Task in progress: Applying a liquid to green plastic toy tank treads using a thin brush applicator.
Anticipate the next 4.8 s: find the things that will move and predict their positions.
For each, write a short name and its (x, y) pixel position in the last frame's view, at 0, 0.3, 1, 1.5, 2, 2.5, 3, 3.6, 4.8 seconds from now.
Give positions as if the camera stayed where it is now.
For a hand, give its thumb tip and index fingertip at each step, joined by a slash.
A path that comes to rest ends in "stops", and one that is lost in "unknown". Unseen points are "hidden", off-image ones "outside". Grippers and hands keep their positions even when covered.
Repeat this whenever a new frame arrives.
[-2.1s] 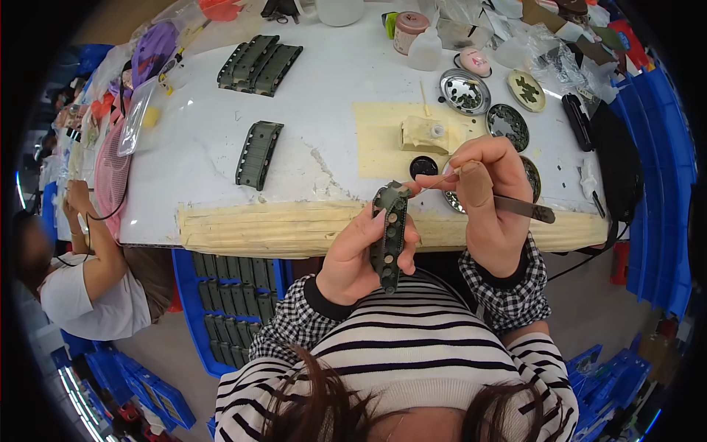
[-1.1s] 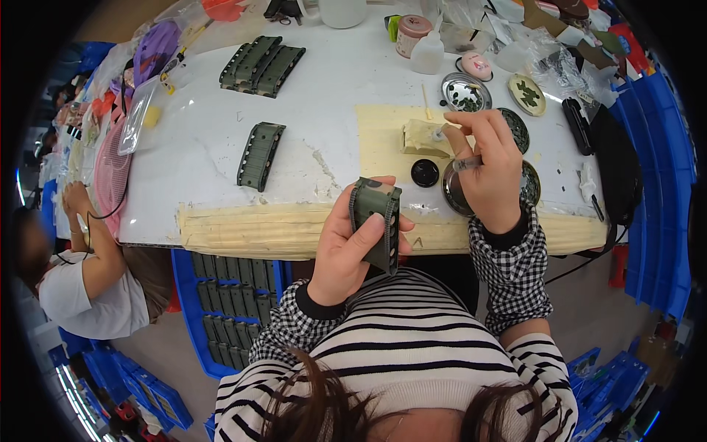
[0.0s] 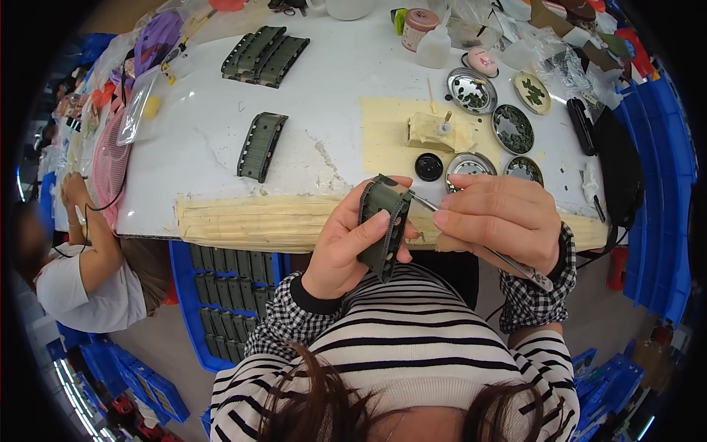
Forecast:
green toy tank tread: (383, 227) (379, 217) (387, 210) (409, 218) (409, 218) (387, 209) (313, 161) (306, 158) (306, 158)
green toy tank tread: (260, 51) (260, 51) (260, 51) (260, 51) (260, 51) (260, 51) (260, 51) (264, 46) (371, 198)
metal tweezers: (482, 243) (497, 230) (504, 153) (487, 186) (482, 185) (479, 138) (529, 185) (547, 201) hidden
left hand: (382, 210)/(399, 179) (379, 208)/(389, 172) (396, 220)/(394, 178) (402, 227)/(422, 188) (393, 230)/(424, 187) (395, 214)/(395, 173) (338, 176)/(302, 127) (275, 39)/(249, 22) (387, 227)/(388, 167)
right hand: (448, 239)/(444, 213) (459, 231)/(463, 205) (469, 120)/(476, 111) (446, 176)/(448, 176) (444, 174)/(446, 174) (461, 120)/(464, 109) (507, 157)/(503, 121) (525, 183)/(528, 162) outside

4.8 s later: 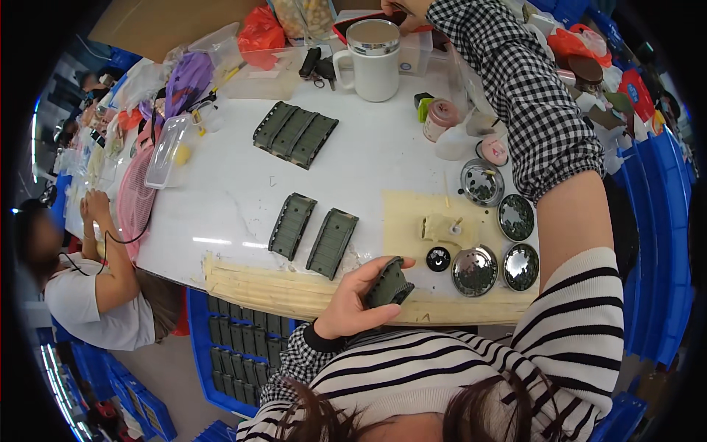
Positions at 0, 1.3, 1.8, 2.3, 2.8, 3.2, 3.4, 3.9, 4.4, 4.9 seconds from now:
green toy tank tread: (388, 285) (386, 286) (402, 282) (396, 271) (398, 272) (392, 272) stops
metal tweezers: hidden (548, 297) (529, 276) (530, 257) (576, 135) (445, 25) (407, 7) (416, 1) (422, 10) (428, 19)
left hand: (400, 309)/(404, 257) (401, 313)/(387, 260) (401, 273)/(403, 242) (387, 256)/(400, 232) (390, 258)/(402, 235) (385, 260)/(395, 235) (382, 261)/(393, 237) stops
right hand: (395, 33)/(389, 11) (555, 320)/(524, 303) (555, 295)/(491, 254) (554, 270)/(504, 236) (540, 90)/(521, 92) (417, 6)/(406, 4) (405, 12)/(397, 13) (408, 7)/(392, 6) (454, 10)/(445, 5) (426, 31)/(421, 18)

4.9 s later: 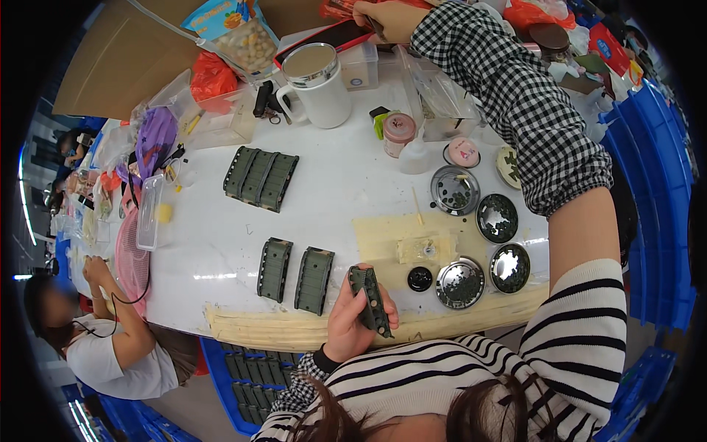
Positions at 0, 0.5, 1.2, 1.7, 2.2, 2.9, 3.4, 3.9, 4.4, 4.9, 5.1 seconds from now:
green toy tank tread: (370, 301) (371, 301) (369, 300) (371, 300) (372, 299) (373, 290) (379, 295) (389, 306) (390, 312) (392, 314) (404, 319)
metal tweezers: (373, 24) (373, 16) (386, 11) (328, 41) (411, 116) (542, 326) (515, 301) (507, 273) (496, 271) (500, 275) (485, 317)
right hand: (374, 37)/(366, 25) (374, 29)/(363, 20) (381, 7)/(377, 10) (321, 75)/(324, 39) outside (571, 350)/(518, 286) (492, 292)/(501, 265) (482, 272)/(483, 265) (469, 269)/(471, 261) (473, 270)/(471, 266) (457, 320)/(443, 322)

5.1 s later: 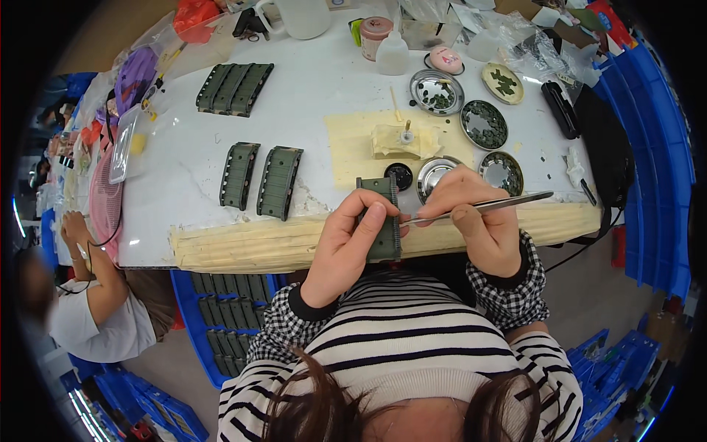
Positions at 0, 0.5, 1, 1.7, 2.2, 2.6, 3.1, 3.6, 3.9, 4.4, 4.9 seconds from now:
green toy tank tread: (380, 219) (379, 230) (386, 232) (382, 229) (343, 212) (341, 214) (342, 206) (347, 207) (347, 209) (348, 212) (355, 220)
metal tweezers: (477, 208) (449, 195) (435, 279) (433, 282) (459, 183) (455, 182) (460, 228) (455, 223) (452, 225) (450, 240) (453, 263)
left hand: (379, 206)/(392, 216) (377, 209)/(387, 229) (374, 203)/(387, 217) (375, 205)/(384, 220) (349, 214)/(335, 170) (342, 211)/(333, 174) (334, 196)/(333, 175) (338, 197)/(339, 176) (337, 199)/(340, 177) (340, 202)/(344, 181) (343, 211)/(351, 186)
right hand: (443, 210)/(426, 214) (416, 204)/(400, 211) (399, 272)/(398, 235) (395, 273)/(395, 237) (429, 174)/(419, 173) (422, 176)/(414, 170) (430, 219)/(411, 209) (420, 215)/(404, 206) (417, 220)/(401, 207) (408, 239)/(397, 220) (412, 262)/(400, 238)

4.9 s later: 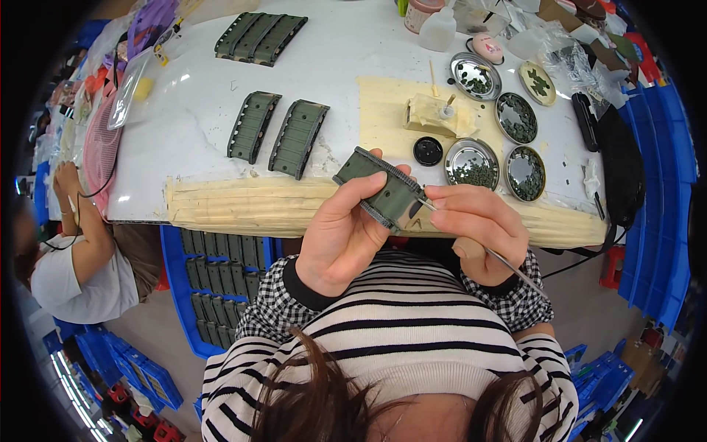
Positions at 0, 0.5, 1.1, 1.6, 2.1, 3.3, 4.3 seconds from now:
green toy tank tread: (379, 189) (376, 181) (381, 193) (385, 183) (388, 179) (373, 174) (426, 203)
metal tweezers: (484, 248) (486, 250) (488, 264) (490, 266) (494, 262) (543, 194) (518, 177)
left hand: (368, 177)/(379, 152) (369, 172)/(374, 143) (372, 185)/(385, 154) (377, 176)/(390, 138) (384, 172)/(394, 138) (369, 165)/(370, 133) (419, 173)/(429, 192)
right hand: (438, 241)/(434, 213) (436, 259)/(436, 215) (440, 262)/(437, 228) (444, 279)/(443, 231) (447, 268)/(448, 227) (526, 175)/(507, 165) (505, 163)/(472, 172)

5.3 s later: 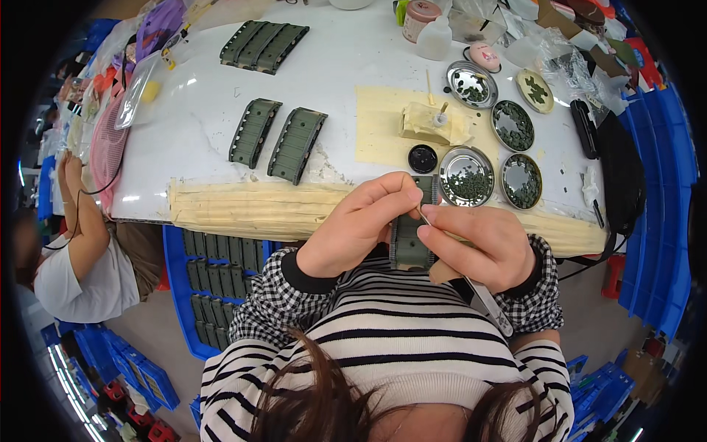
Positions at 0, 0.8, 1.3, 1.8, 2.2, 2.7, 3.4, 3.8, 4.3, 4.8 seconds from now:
green toy tank tread: (413, 222) (376, 177) (360, 165) (362, 161) (374, 164) (375, 164) (377, 167) (379, 173) (367, 147) (370, 157)
metal tweezers: (465, 274) (502, 183) (477, 177) (500, 223) (474, 232) (471, 237) (466, 254) (509, 233) (485, 253) (475, 268)
left hand: (413, 192)/(415, 209) (366, 179)/(362, 124) (347, 167)/(337, 122) (350, 162)/(341, 122) (359, 165)/(349, 124) (361, 165)/(350, 124) (361, 170)/(351, 121) (347, 158)/(352, 113) (320, 131)/(357, 128) (320, 139)/(362, 137)
right hand: (437, 262)/(431, 228) (473, 169)/(459, 167) (444, 162)/(440, 158) (462, 202)/(446, 192) (433, 218)/(421, 202) (426, 219)/(417, 201) (418, 241)/(414, 211) (510, 242)/(468, 189) (463, 235)/(449, 208) (454, 262)/(444, 213)

